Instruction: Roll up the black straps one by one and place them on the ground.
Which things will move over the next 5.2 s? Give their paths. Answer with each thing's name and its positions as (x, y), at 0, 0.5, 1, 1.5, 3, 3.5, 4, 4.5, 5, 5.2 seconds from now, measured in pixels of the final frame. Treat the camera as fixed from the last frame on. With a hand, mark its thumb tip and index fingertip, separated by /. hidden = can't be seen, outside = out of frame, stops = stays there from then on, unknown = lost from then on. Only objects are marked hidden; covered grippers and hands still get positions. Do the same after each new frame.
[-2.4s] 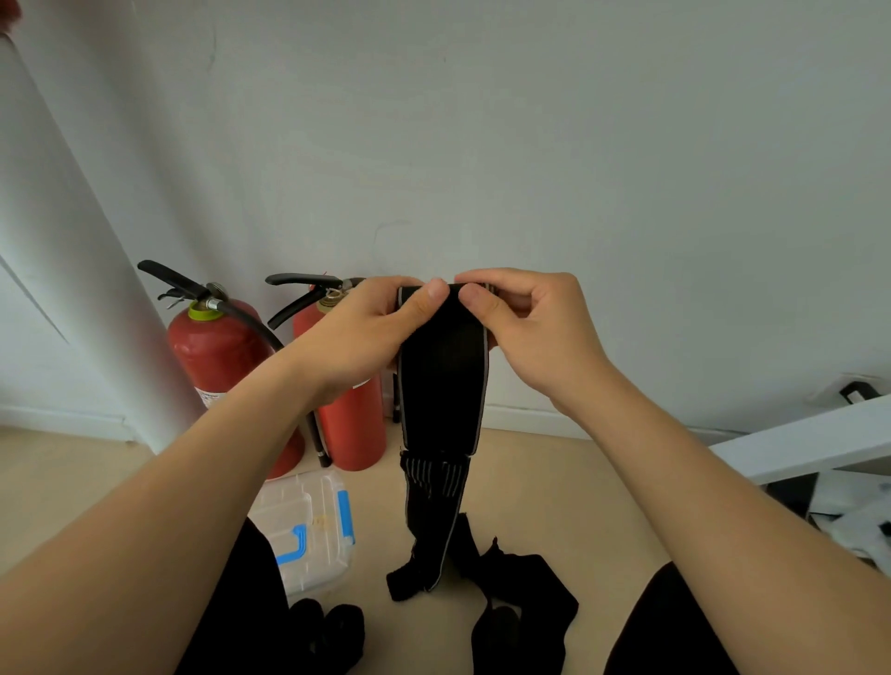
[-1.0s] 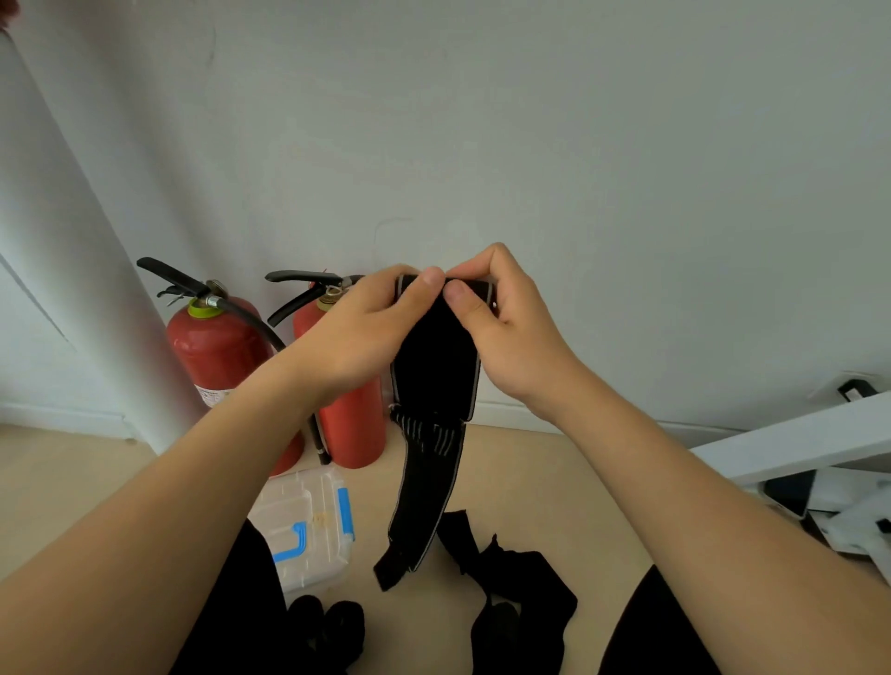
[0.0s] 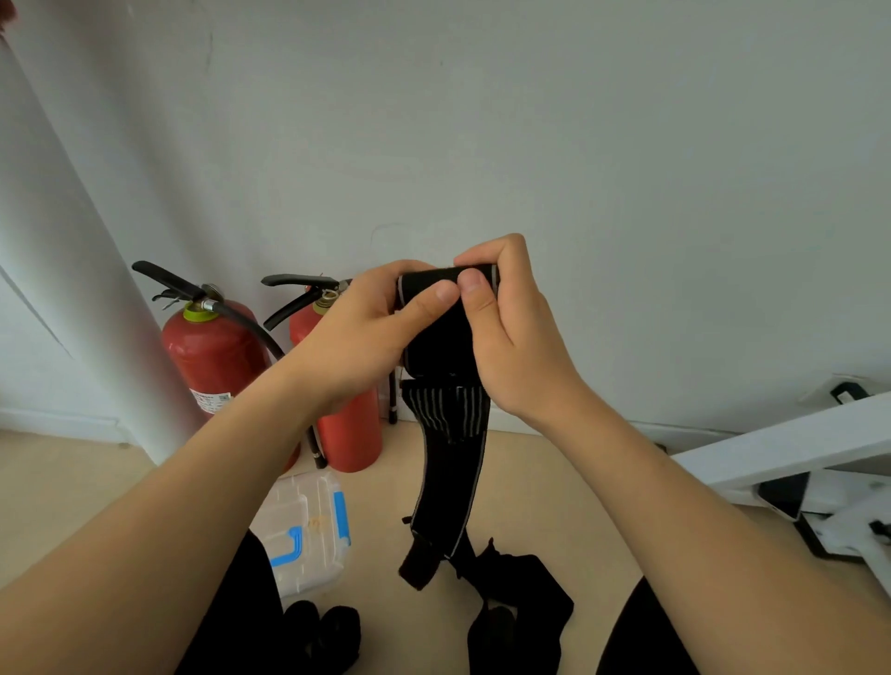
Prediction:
black strap with grey edges: (448, 383) (447, 384) (437, 363) (430, 373) (437, 385) (444, 393) (457, 358) (454, 385) (455, 371) (463, 348)
left hand: (447, 286)/(454, 293) (443, 294)/(449, 286) (454, 316)/(451, 296) (451, 320)/(448, 309) (435, 292)/(440, 312) (460, 321)/(456, 308) (449, 296)/(463, 309) (457, 295)/(451, 286) (409, 313)/(431, 288) (400, 336)/(446, 301)
right hand: (469, 274)/(463, 270) (466, 280)/(460, 275) (466, 281)/(468, 270) (447, 289)/(466, 275) (460, 289)/(469, 305) (483, 271)/(448, 344) (469, 289)/(464, 280) (466, 273)/(464, 288) (460, 322)/(436, 308) (490, 320)/(458, 280)

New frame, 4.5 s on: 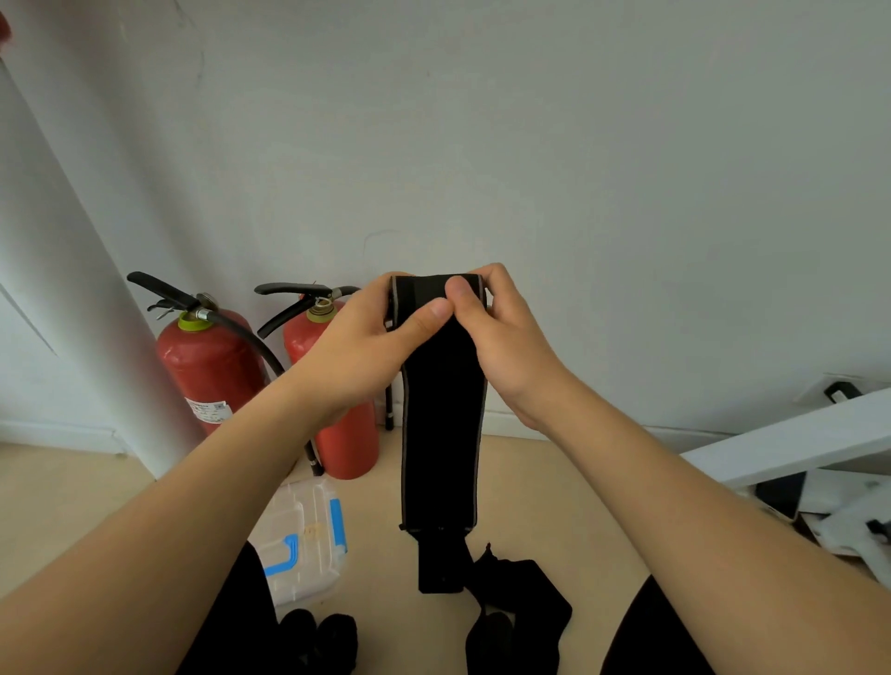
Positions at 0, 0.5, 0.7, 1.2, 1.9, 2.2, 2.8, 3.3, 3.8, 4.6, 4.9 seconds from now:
black strap with grey edges: (443, 390) (443, 376) (451, 353) (473, 316) (450, 306) (443, 329) (450, 319) (476, 306) (468, 306) (487, 323) (463, 334)
left hand: (444, 300)/(438, 292) (398, 319)/(420, 294) (388, 342)/(434, 306) (452, 370)/(447, 315) (447, 324)/(419, 357) (447, 348)/(428, 332) (453, 336)/(447, 320) (451, 308)/(453, 334) (467, 300)/(486, 320) (489, 314)/(498, 334) (476, 340)/(489, 346)
right hand: (452, 279)/(452, 293) (448, 327)/(424, 314) (477, 324)/(445, 286) (507, 279)/(488, 293) (478, 287)/(472, 305) (459, 314)/(445, 334) (449, 298)/(443, 304) (491, 273)/(502, 263) (495, 263)/(494, 257) (525, 261)/(517, 259) (477, 278)/(466, 286)

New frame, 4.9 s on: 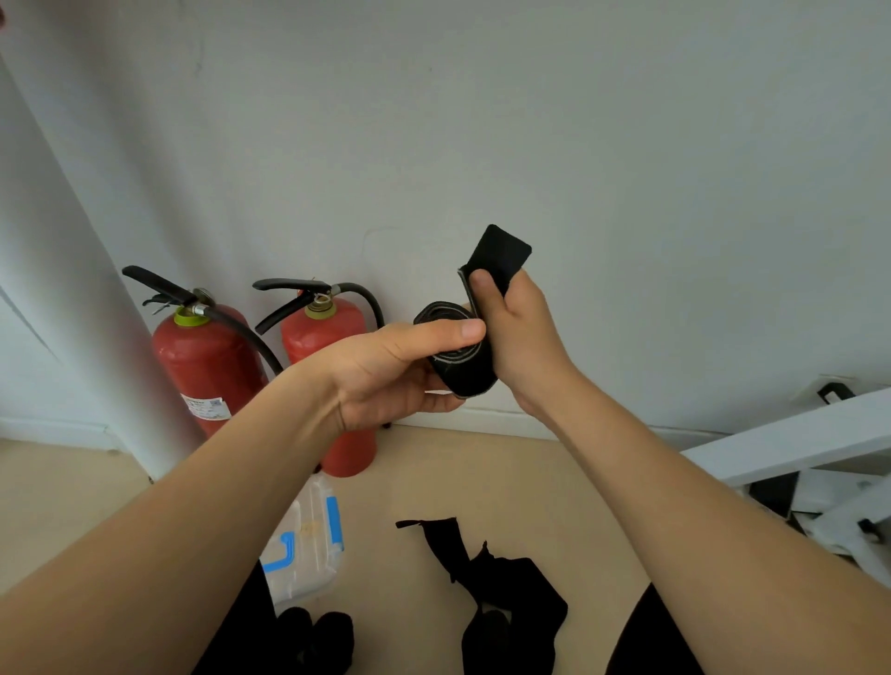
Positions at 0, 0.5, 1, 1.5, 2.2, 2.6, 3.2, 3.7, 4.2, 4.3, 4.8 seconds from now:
black strap with grey edges: (465, 331) (467, 302) (463, 305) (462, 320) (463, 341) (466, 384) (415, 662) outside outside stops
black strap with yellow lettering: (514, 601) (514, 601) (514, 601) (514, 601) (514, 601) (514, 601) (514, 601) (514, 601) (477, 659) (468, 672) outside
left hand: (480, 337)/(491, 344) (484, 311)/(488, 353) (463, 345)/(459, 328) (442, 333)/(439, 293) (447, 332)/(447, 317) (456, 345)/(455, 385) (317, 639)/(327, 611) (315, 604)/(311, 595) (382, 599)/(376, 596) (385, 604)/(381, 600) (465, 625)/(470, 661)
right hand: (480, 275)/(468, 283) (469, 271)/(482, 269) (469, 282)/(460, 283) (460, 296)/(436, 287) (460, 301)/(457, 319) (458, 337)/(469, 381) (420, 673)/(414, 616) outside/(366, 673) outside/(517, 660) outside/(492, 665) (500, 621)/(496, 602)

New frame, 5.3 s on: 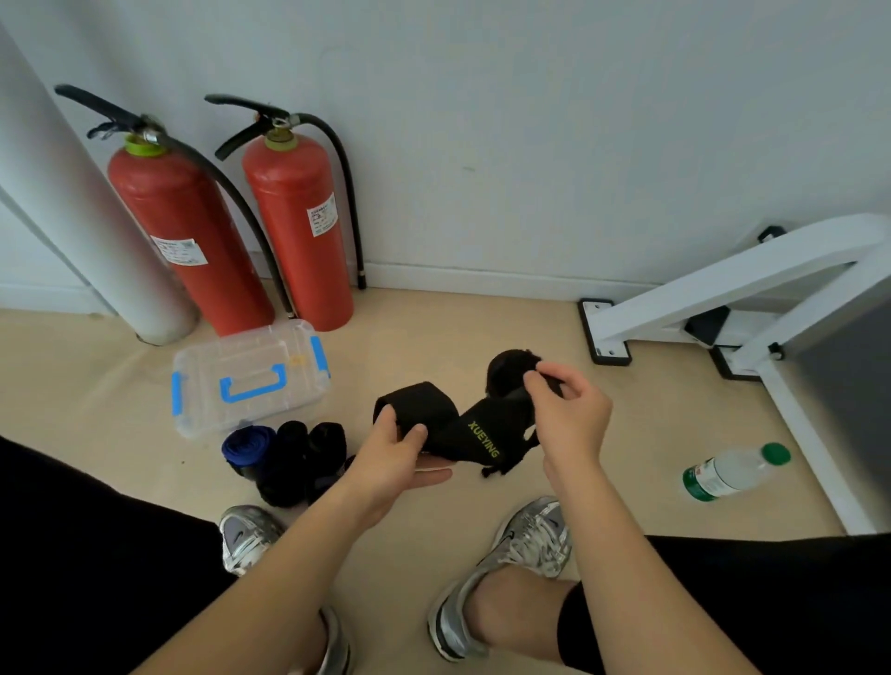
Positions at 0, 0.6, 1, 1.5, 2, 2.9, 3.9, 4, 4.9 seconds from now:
black strap with yellow lettering: (473, 422) (505, 370) (559, 342) (533, 425) (511, 425) (487, 456) (470, 439) (470, 446) (493, 459)
left hand: (422, 428)/(424, 413) (504, 394)/(495, 396) (464, 428)/(455, 439) (466, 437)/(478, 382) (474, 453)/(459, 414) (492, 464)/(486, 442) (456, 404)/(466, 413) (461, 412)/(468, 415) (492, 453)/(472, 464)
right hand: (528, 377)/(537, 362) (526, 337)/(512, 316) (577, 352)/(580, 314) (529, 366)/(531, 342) (513, 386)/(507, 366) (496, 477)/(495, 462) (487, 425)/(474, 426) (485, 430)/(467, 430) (490, 430)/(513, 442)

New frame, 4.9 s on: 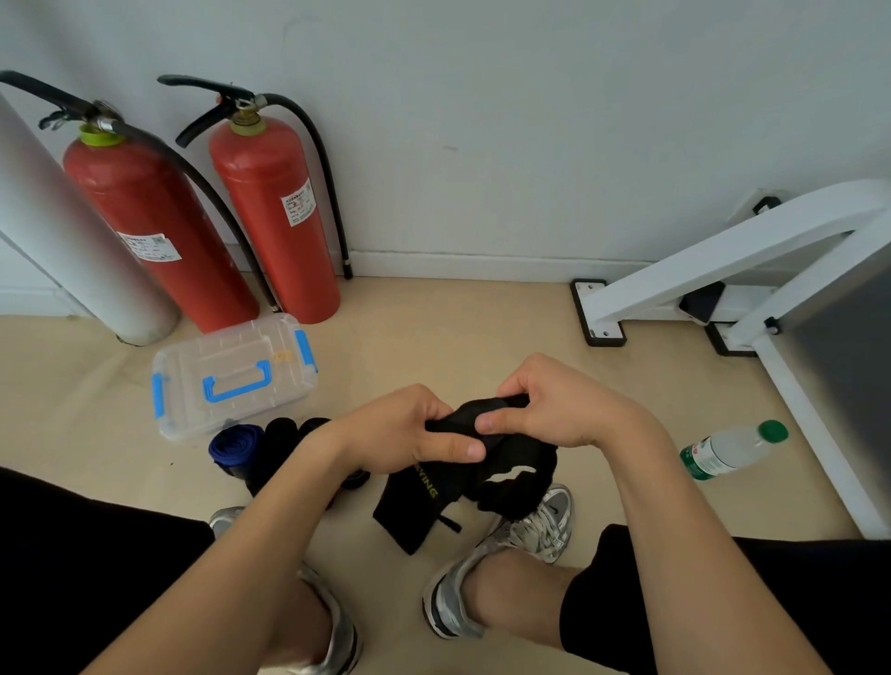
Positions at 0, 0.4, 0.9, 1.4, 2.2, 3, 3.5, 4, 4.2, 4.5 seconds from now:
black strap with yellow lettering: (466, 466) (460, 441) (493, 399) (485, 326) (427, 417) (425, 393) (413, 393) (420, 393) (411, 398) (416, 392)
left hand: (479, 447)/(460, 458) (466, 374)/(463, 363) (425, 380)/(442, 380) (410, 402)/(395, 431) (371, 302)/(394, 318) (422, 320)/(434, 310) (420, 327)/(425, 310) (421, 338)/(422, 311) (426, 346)/(423, 330) (422, 325)/(420, 322)
right hand: (478, 422)/(502, 434) (521, 491)/(515, 445) (518, 344)/(490, 346) (572, 288)/(558, 269) (437, 340)/(468, 323) (465, 314)/(453, 290) (454, 331)/(446, 291) (449, 344)/(444, 305) (455, 339)/(446, 304) (456, 338)/(446, 308)

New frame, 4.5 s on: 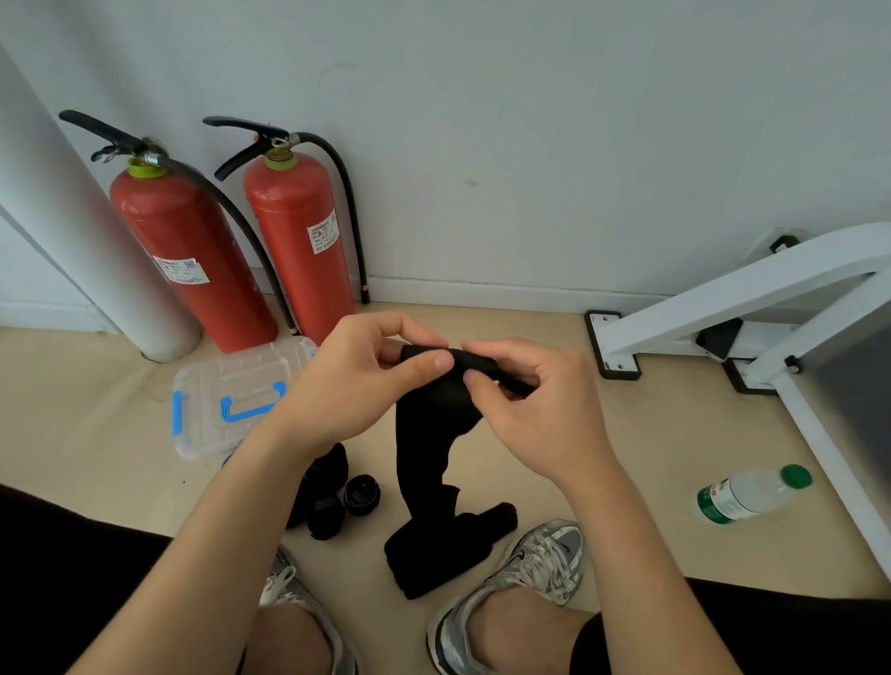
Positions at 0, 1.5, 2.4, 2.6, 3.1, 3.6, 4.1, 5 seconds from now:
black strap with yellow lettering: (432, 425) (437, 425) (427, 439) (442, 444) (423, 439) (427, 437) (439, 436) (429, 431)
left hand: (440, 358)/(438, 355) (449, 370)/(457, 377) (433, 406)/(444, 388) (446, 405)/(439, 377) (436, 405)/(446, 381) (432, 404)/(450, 367) (444, 399)/(443, 383) (441, 385)/(444, 360)
right hand: (473, 372)/(464, 342) (472, 375)/(469, 364) (459, 368)/(442, 393) (460, 377)/(445, 368) (461, 375)/(442, 380) (455, 388)/(456, 364) (462, 369)/(457, 361) (464, 364)/(457, 348)

